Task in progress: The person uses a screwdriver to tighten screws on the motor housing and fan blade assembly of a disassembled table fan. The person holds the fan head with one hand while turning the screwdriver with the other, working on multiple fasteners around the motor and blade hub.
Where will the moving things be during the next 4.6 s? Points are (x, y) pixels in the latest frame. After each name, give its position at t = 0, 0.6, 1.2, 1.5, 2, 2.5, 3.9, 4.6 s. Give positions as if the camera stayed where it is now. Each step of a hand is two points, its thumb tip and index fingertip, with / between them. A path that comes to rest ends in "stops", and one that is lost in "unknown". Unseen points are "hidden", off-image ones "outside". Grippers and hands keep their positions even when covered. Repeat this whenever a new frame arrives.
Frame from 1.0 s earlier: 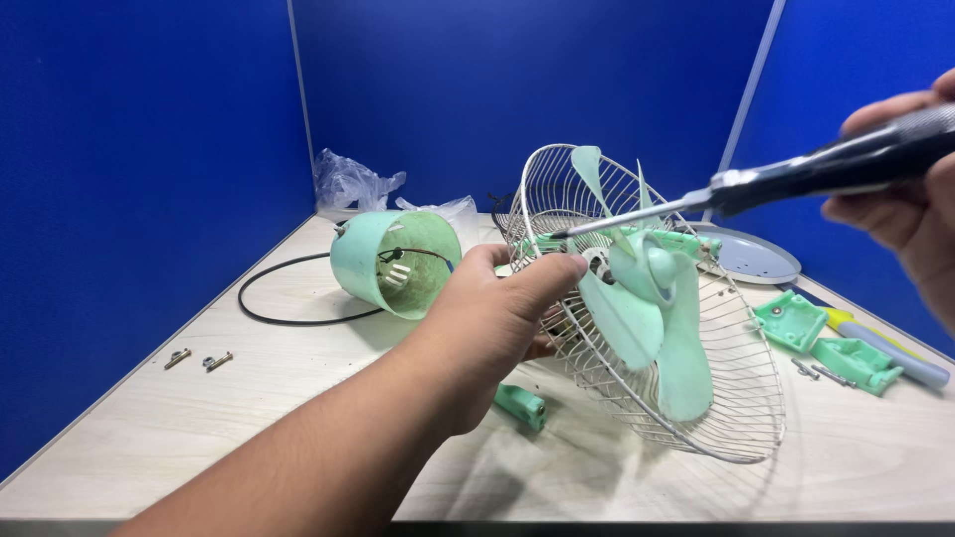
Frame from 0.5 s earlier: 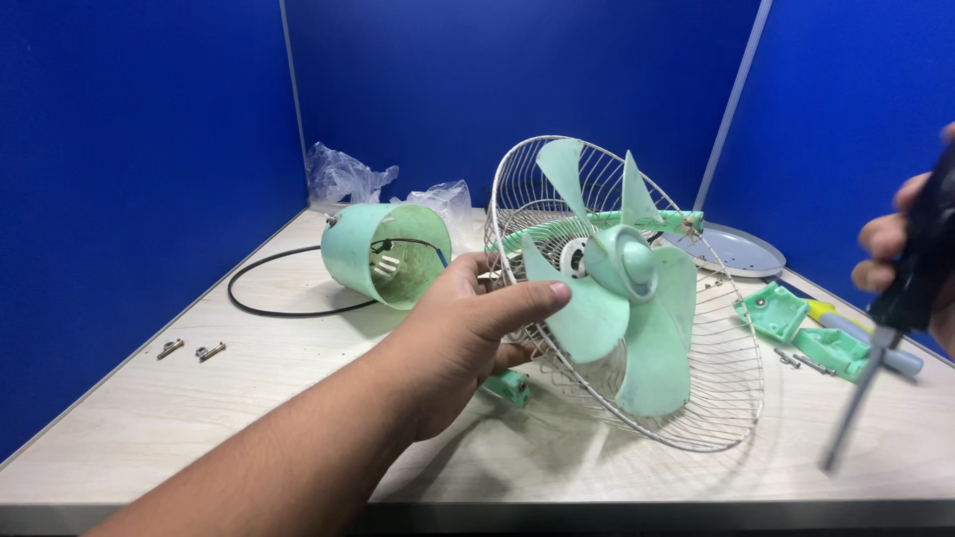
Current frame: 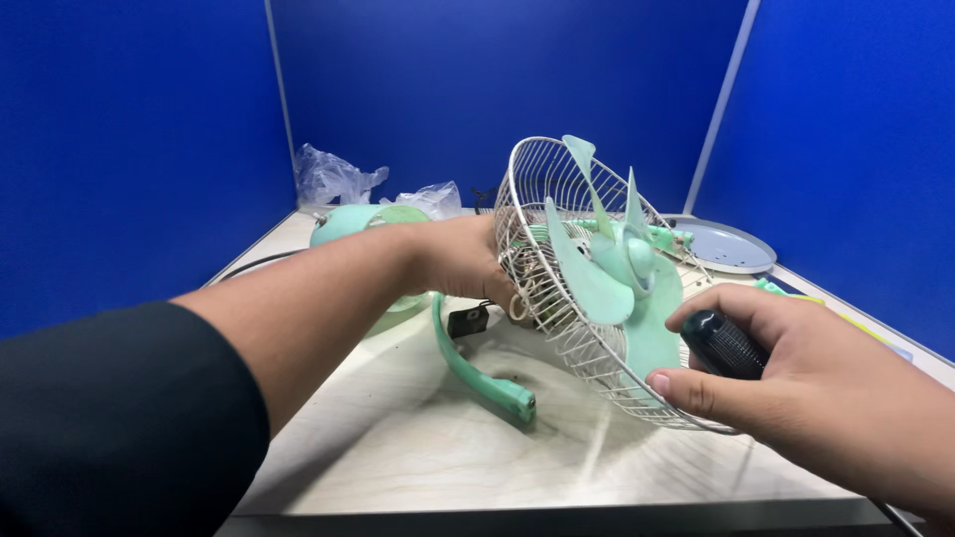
black-handled screwdriver: (742, 358) (775, 433) (831, 192) (832, 132) (714, 163) (693, 158) (674, 172) (701, 168)
left hand: (528, 313)/(562, 257) (550, 323)/(589, 267) (572, 313)/(563, 225) (567, 310)/(555, 221) (556, 315)/(548, 225) (566, 303)/(551, 220) (561, 315)/(550, 217) (565, 322)/(551, 213)
right hand: (655, 378)/(678, 341) (706, 468)/(720, 419) (875, 248)/(854, 215) (846, 189)/(812, 163) (828, 134)/(796, 107) (817, 118)/(770, 116) (773, 115)/(737, 135) (823, 118)/(756, 136)

